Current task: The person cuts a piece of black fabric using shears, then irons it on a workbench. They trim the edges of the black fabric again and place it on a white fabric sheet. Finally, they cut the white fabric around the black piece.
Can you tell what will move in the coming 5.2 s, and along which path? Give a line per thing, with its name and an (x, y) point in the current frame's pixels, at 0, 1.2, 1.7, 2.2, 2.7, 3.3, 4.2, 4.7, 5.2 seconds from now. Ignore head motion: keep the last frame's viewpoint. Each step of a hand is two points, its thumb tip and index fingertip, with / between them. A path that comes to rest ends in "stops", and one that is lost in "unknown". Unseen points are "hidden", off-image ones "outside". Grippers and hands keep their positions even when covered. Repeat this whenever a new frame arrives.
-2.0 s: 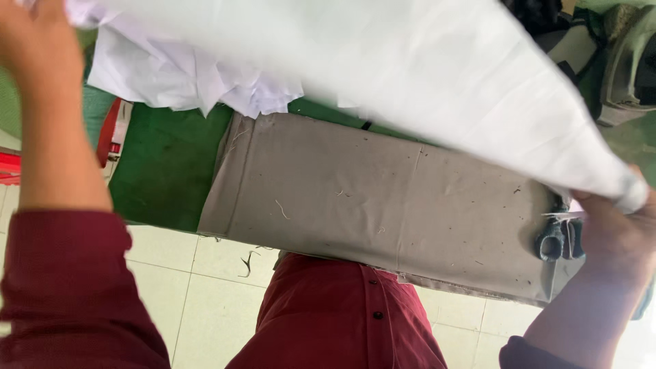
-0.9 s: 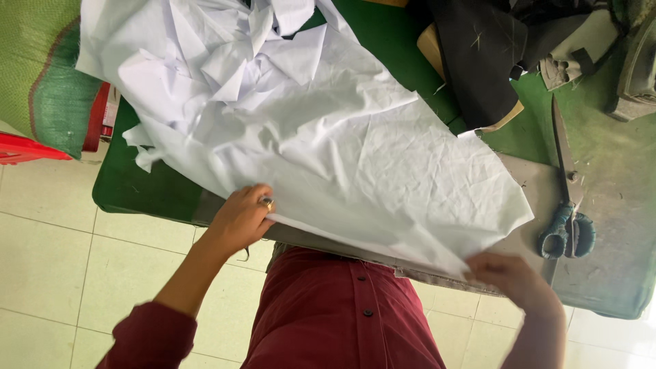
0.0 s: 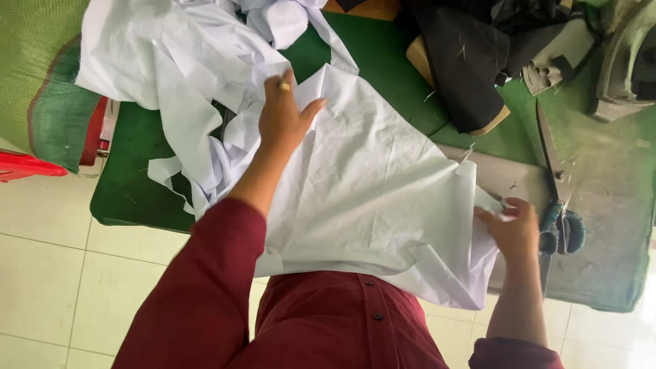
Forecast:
white fabric sheet: (354, 184) (347, 77) (345, 133) (348, 138) (357, 146) (316, 159) (322, 117) (304, 134) (322, 144)
left hand: (320, 106)/(291, 76) (51, 72)/(29, 66) (183, 203)/(183, 201) (183, 209)/(180, 201) (196, 225)/(201, 219) (112, 237)/(120, 217) (57, 146)/(62, 116) (334, 197)/(347, 179) (251, 157)/(231, 128)
right hand: (482, 210)/(508, 204) outside (522, 244)/(534, 241) (518, 236)/(522, 243) (515, 247)/(516, 254) (473, 268)/(473, 270) (536, 218)/(544, 232) (453, 237)/(457, 241) (469, 180)/(483, 191)

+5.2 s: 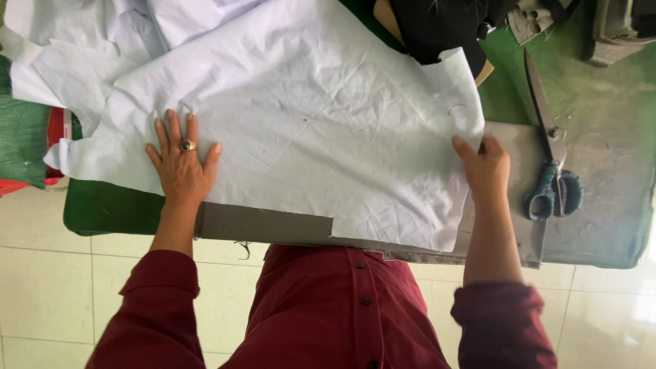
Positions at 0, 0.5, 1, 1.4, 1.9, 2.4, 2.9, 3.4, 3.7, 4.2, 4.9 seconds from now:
white fabric sheet: (292, 123) (282, 125) (285, 129) (273, 122) (281, 126) (291, 123) (291, 128) (284, 130) (281, 130) (280, 119) (259, 112)
black chalk-marked fabric piece: (441, 23) (441, 23) (441, 23) (441, 23) (441, 23) (441, 23) (441, 23) (441, 23) (441, 23) (441, 23) (479, 1)
left hand: (218, 146)/(191, 117) (172, 177)/(148, 172) (149, 205)/(146, 209) (348, 169)/(349, 136) (261, 132)/(244, 105) (300, 154)/(285, 116) (294, 161)/(277, 124) (336, 239)/(335, 210) (352, 205)/(349, 175) (248, 157)/(216, 129) (307, 157)/(315, 152)
right hand: (455, 144)/(471, 154) (459, 180)/(467, 190) (440, 234)/(455, 251) (370, 164)/(375, 136) (438, 147)/(446, 139) (386, 157)/(400, 153) (397, 164)/(423, 142) (362, 244)/(374, 244) (357, 204)/(368, 180) (451, 157)/(483, 145) outside

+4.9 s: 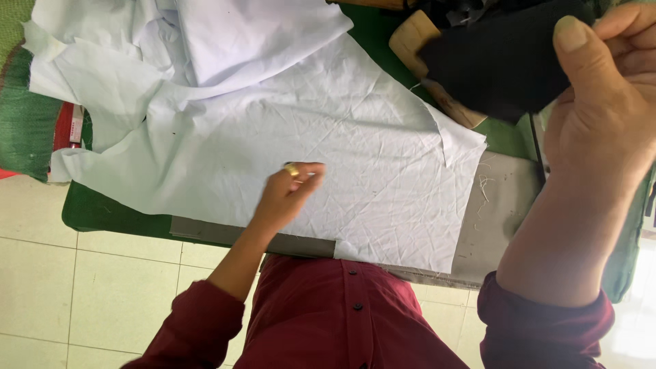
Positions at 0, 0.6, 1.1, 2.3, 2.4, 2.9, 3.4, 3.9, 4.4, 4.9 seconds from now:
white fabric sheet: (277, 138) (277, 138) (277, 138) (277, 138) (277, 138) (285, 113) (303, 113) stops
black chalk-marked fabric piece: (502, 62) (372, 182) (385, 188) (366, 164) (362, 169) (362, 165) (363, 163) (382, 163) (384, 165) (389, 168)
black chalk-marked fabric piece: hidden hidden (545, 246) (478, 57) stops
left hand: (317, 176)/(324, 171) (297, 168)/(299, 144) (332, 173)/(332, 154) (293, 139)/(306, 150) (300, 149)/(297, 155) (309, 155)/(297, 151) (310, 136)/(302, 138) (326, 152)/(311, 147) (323, 156)/(312, 159) (326, 162)/(314, 164)
right hand: (563, 22)/(595, 31) (440, 219)/(448, 224) (648, 286)/(622, 292) (447, 190)/(451, 195) (446, 177)/(451, 178) (523, 106)/(526, 100) (420, 186)/(431, 188) (442, 186)/(453, 191) (449, 187)/(458, 192) (453, 187)/(462, 191)

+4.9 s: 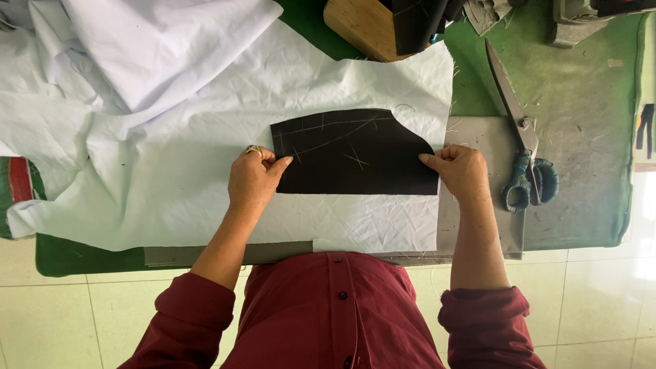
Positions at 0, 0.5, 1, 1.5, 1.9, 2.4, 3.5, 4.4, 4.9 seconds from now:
white fabric sheet: (231, 123) (231, 123) (231, 123) (231, 123) (231, 123) (231, 123) (231, 123) (367, 270) (362, 268)
large blue-handled shears: (525, 136) (525, 136) (525, 136) (525, 136) (525, 136) (525, 136) (532, 152) (536, 231) (504, 255)
left hand: (285, 161)/(274, 165) (283, 161)/(274, 165) (279, 161)/(272, 166) (273, 161)/(267, 164) (298, 199)/(290, 175) (332, 157)/(311, 122) (392, 201)/(383, 204) (428, 260)/(425, 260) (429, 258)/(428, 261)
right hand: (423, 160)/(434, 162) (421, 160)/(435, 161) (422, 158)/(433, 161) (422, 154)/(434, 157) (403, 174)/(425, 146) (369, 193)/(389, 150) (505, 179)/(508, 160) (596, 248)/(566, 237) (554, 264)/(562, 261)

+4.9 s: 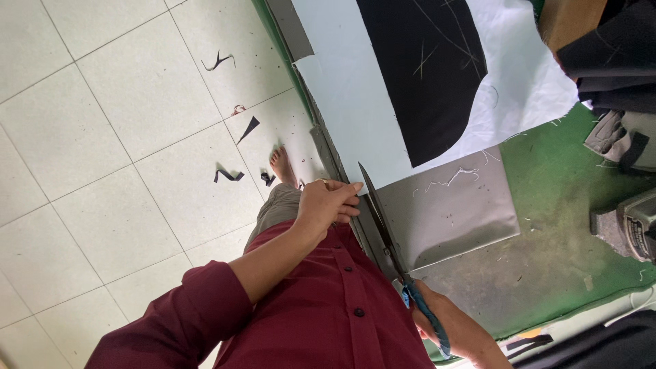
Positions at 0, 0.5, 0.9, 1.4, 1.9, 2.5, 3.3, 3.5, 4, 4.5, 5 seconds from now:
white fabric sheet: (348, 82) (344, 78) (351, 75) (350, 60) (346, 46) (345, 40) (351, 67) (351, 67) (349, 73) (347, 64) (346, 55)
large blue-handled shears: (395, 256) (395, 253) (396, 248) (381, 209) (365, 174) (364, 147) (424, 291) (412, 270) (401, 253) (396, 236) (381, 205)
white fabric strip: hidden hidden hidden hidden hidden (332, 130) (484, 194) (476, 188) stops
left hand: (362, 183)/(353, 190) (359, 181)/(355, 188) (359, 183)/(355, 188) (359, 182)/(354, 189) (359, 183)/(356, 188) (357, 188)/(353, 191) (447, 214)/(458, 209) (366, 192)/(364, 195) (372, 186)/(370, 191) (367, 189)/(368, 193) (340, 222)/(359, 221)
right hand: (404, 307)/(409, 313) (410, 304)/(408, 302) (405, 301)/(403, 291) (386, 266)/(380, 255) (370, 227)/(370, 229) (371, 201)/(375, 196) (441, 335)/(430, 328) (422, 324)/(414, 309) (413, 304)/(408, 297) (406, 293)/(409, 292) (390, 267)/(384, 257)

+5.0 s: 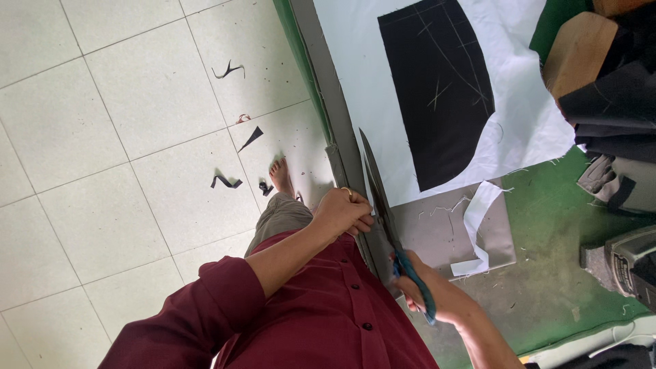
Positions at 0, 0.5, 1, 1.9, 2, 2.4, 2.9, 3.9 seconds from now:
white fabric sheet: (364, 77) (366, 64) (366, 56) (371, 21) (371, 17) (368, 7) outside (367, 55)
large blue-handled shears: (387, 220) (383, 188) (377, 168) (373, 146) (373, 144) (367, 130) (358, 91) (470, 251)
left hand: (343, 234)/(361, 235) (370, 220)/(379, 212) (371, 206)/(374, 210) (339, 70)/(343, 73) (339, 72)/(343, 74) (340, 70)/(343, 76) (331, 74)/(336, 77) (352, 174)/(360, 179)
right hand: (394, 281)/(387, 271) (384, 244)/(382, 244) (378, 220)/(381, 223) (377, 202)/(380, 204) (377, 200)/(379, 201) (369, 187)/(372, 191) (363, 150)/(366, 153) (438, 289)/(438, 275)

